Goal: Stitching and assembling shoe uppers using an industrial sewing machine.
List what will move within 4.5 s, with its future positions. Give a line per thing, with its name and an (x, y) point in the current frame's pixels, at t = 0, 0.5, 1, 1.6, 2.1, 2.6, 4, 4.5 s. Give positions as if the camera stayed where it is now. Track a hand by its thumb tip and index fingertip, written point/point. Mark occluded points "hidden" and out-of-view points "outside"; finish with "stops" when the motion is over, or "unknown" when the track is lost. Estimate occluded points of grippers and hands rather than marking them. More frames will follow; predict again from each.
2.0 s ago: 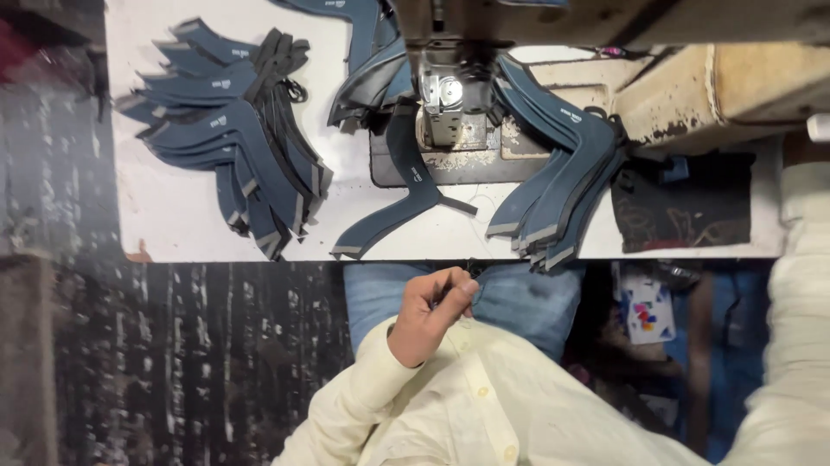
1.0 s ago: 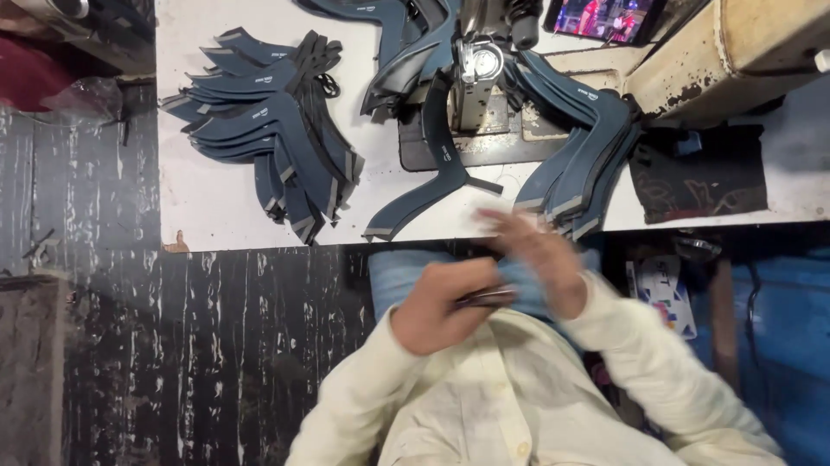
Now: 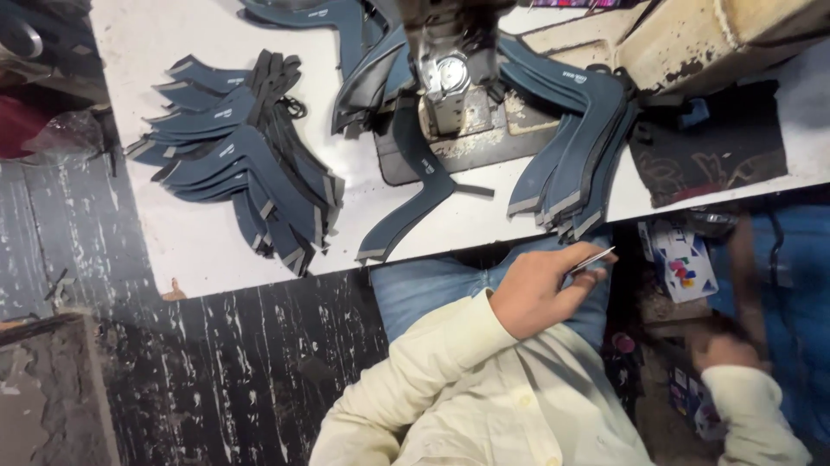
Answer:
purple thread snips: (590, 261) (582, 246) (613, 192) (653, 121) stops
small silver metal cover plate: (694, 113) (708, 113) (721, 113) (476, 89) (483, 82) (495, 93) (437, 60) (437, 60)
blue V-shaped shoe upper: (436, 183) (436, 183) (436, 183) (436, 183) (436, 183) (436, 183) (423, 181) (423, 136)
left hand: (595, 281)/(614, 256) (576, 264)/(587, 218) (649, 188)/(666, 115) (379, 212)/(370, 192) (358, 199)/(351, 183) (362, 202)/(358, 186) (399, 145)/(389, 114) (402, 80)/(393, 46)
right hand: (692, 311)/(685, 311) (663, 119)/(699, 93) (728, 122)/(738, 120) (494, 93)/(493, 77) (494, 82)/(492, 87) (509, 77)/(502, 91) (465, 118)/(449, 112) (439, 84)/(425, 71)

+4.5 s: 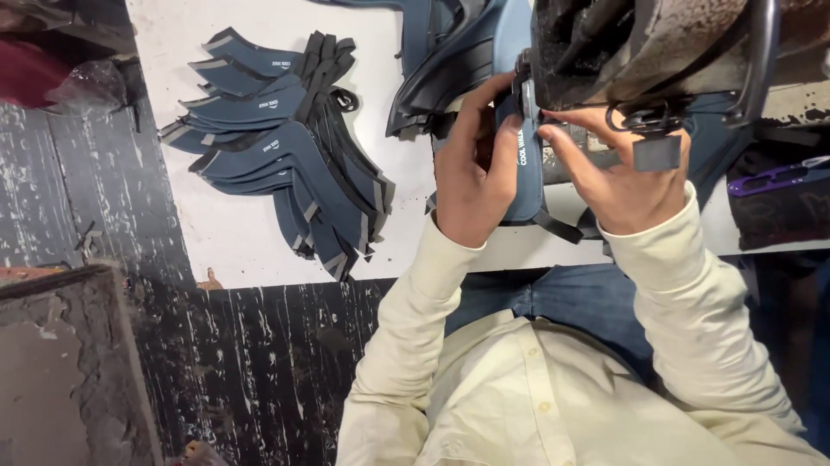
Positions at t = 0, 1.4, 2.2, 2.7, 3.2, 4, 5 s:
blue V-shaped shoe upper: (523, 181) (513, 133) (521, 102) (501, 70) (499, 87) (509, 128) (510, 87)
left hand: (513, 122)/(507, 78) (509, 115)/(513, 73) (516, 101)/(517, 70) (512, 84)/(518, 53) (508, 100)/(522, 57) (513, 149)/(501, 109) (511, 143)/(484, 86)
right hand: (560, 133)/(549, 120) (544, 142)/(546, 124) outside unknown

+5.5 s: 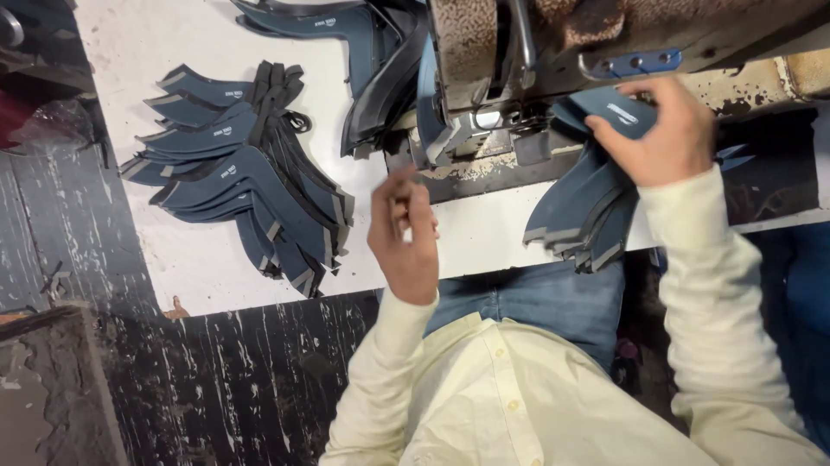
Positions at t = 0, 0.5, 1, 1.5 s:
blue V-shaped shoe upper: (628, 119) (482, 253) (469, 232) (440, 192)
left hand: (423, 199)/(416, 172) (453, 212)/(433, 166) (445, 175)/(420, 131) (434, 190)/(410, 140)
right hand: (594, 117)/(626, 92) (498, 191)/(490, 164) (463, 166)/(459, 148) (465, 163)/(463, 146)

